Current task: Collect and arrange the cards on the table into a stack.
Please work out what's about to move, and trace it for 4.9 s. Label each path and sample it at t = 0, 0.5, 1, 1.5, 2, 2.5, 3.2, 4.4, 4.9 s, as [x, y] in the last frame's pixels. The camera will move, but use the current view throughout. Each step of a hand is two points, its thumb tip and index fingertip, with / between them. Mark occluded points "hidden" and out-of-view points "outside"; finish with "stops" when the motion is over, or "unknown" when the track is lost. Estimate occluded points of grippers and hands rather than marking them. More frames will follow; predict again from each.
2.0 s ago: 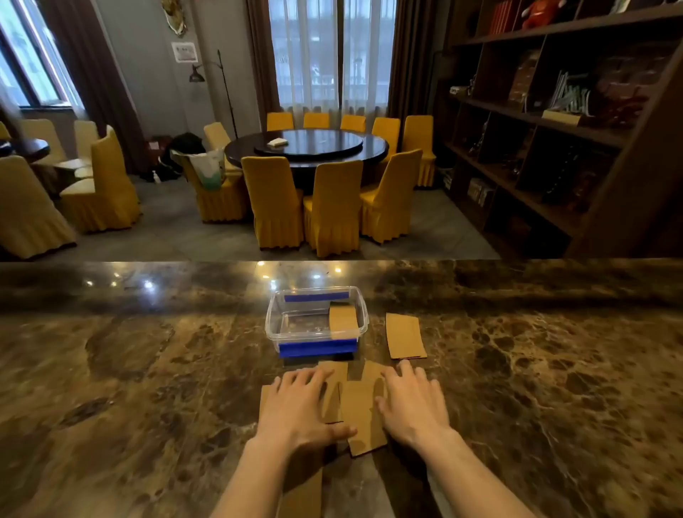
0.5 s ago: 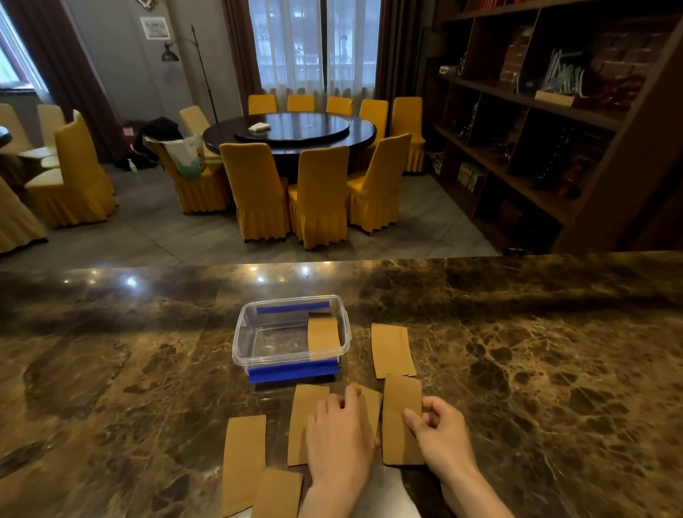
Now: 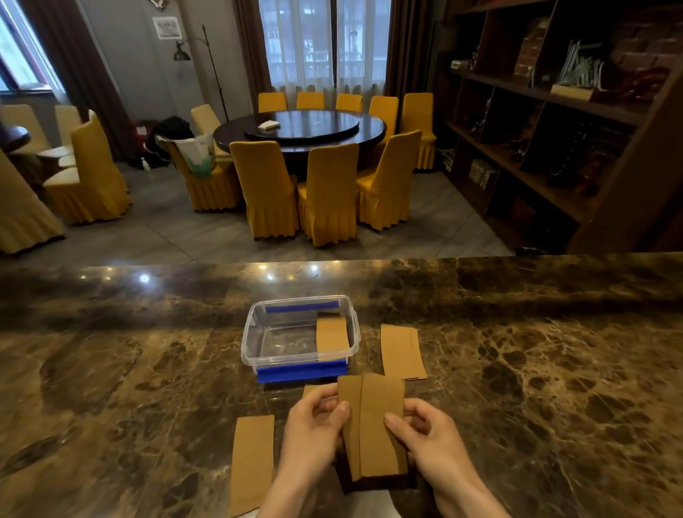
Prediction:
brown cardboard card: [382, 425] [371, 425] [375, 424] [362, 425] [337, 446] [320, 445] [317, 448] [402, 383] [415, 338]
brown cardboard card: [311, 392] [319, 423] [341, 401] hidden hidden hidden hidden hidden hidden
brown cardboard card: [252, 465] [252, 465] [252, 465] [252, 465] [249, 439] [264, 440] hidden hidden hidden
brown cardboard card: [281, 514] [281, 514] [281, 514] [281, 514] [281, 514] [281, 514] [262, 450] hidden hidden
left hand: [343, 404]/[346, 387] [327, 410]/[309, 377] [348, 412]/[343, 383] [313, 441]/[319, 402] outside/[292, 460] [266, 416]/[262, 396] [277, 451]/[237, 400] [398, 386]/[366, 349] [418, 346]/[383, 324]
right hand: [387, 417]/[386, 410] [374, 421]/[374, 410] [378, 418]/[380, 411] [368, 412]/[369, 405] [342, 431]/[342, 423] [324, 430]/[322, 419] [321, 435]/[324, 428] [400, 385]/[408, 368] [417, 344]/[427, 333]

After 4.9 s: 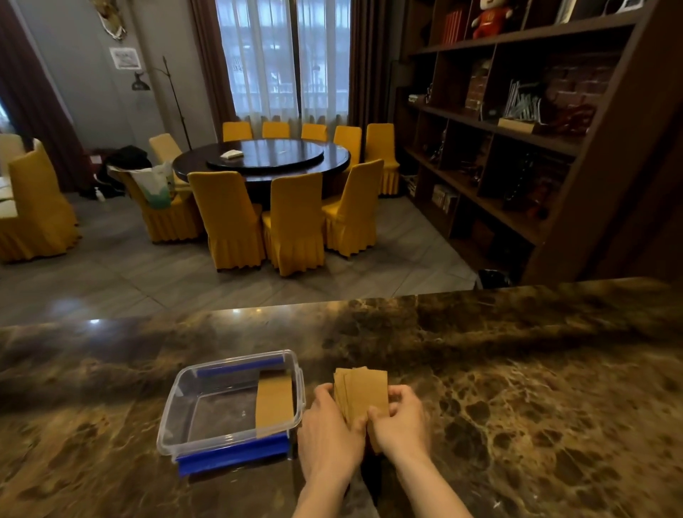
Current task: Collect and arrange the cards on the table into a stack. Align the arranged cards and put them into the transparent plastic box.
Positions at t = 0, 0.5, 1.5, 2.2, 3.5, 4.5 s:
brown cardboard card: [368, 401] [364, 408] [372, 437] [383, 445] [368, 448] [350, 469]
left hand: [371, 411]/[334, 384] [359, 421]/[331, 396] [381, 459]/[354, 412] [357, 403]/[365, 384] [347, 408]/[375, 412] [351, 477]/[354, 440]
right hand: [371, 407]/[382, 393] [372, 410]/[385, 389] [400, 415]/[367, 424] [400, 420]/[366, 415] [379, 418]/[354, 423] [373, 434]/[361, 442]

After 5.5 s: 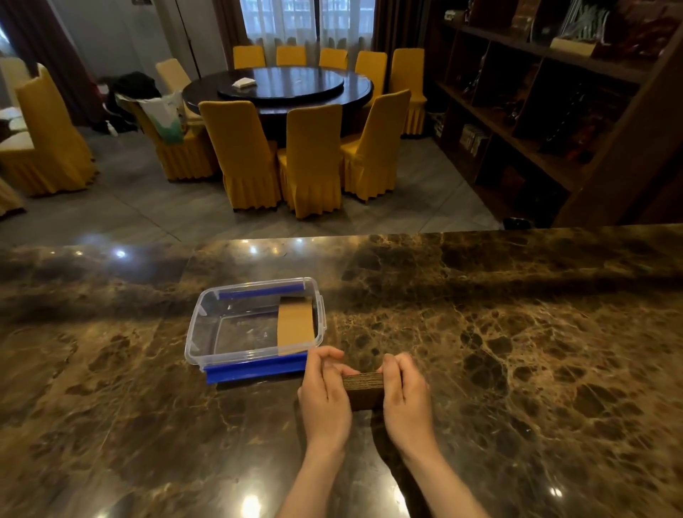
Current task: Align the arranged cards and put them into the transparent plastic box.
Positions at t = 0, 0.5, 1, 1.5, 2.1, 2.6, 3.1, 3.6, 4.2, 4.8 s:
brown cardboard card: [364, 391] [362, 392] [372, 384] [357, 349] [297, 311] [252, 302] [252, 313] [255, 318] [259, 322] [262, 327]
left hand: [325, 360]/[342, 356] [334, 361]/[346, 369] [374, 392]/[378, 364] [359, 357]/[350, 336] [299, 306]/[291, 295] [240, 295]/[228, 280] [240, 311]/[223, 287] [238, 314]/[228, 286] [261, 324]/[245, 300] [262, 334]/[252, 309]
right hand: [389, 359]/[379, 376] [391, 359]/[382, 379] [390, 360]/[384, 383] [389, 341]/[385, 331] [309, 313]/[316, 293] [264, 298]/[274, 279] [266, 311]/[272, 295] [260, 319]/[269, 301] [268, 322]/[274, 298] [266, 331]/[278, 309]

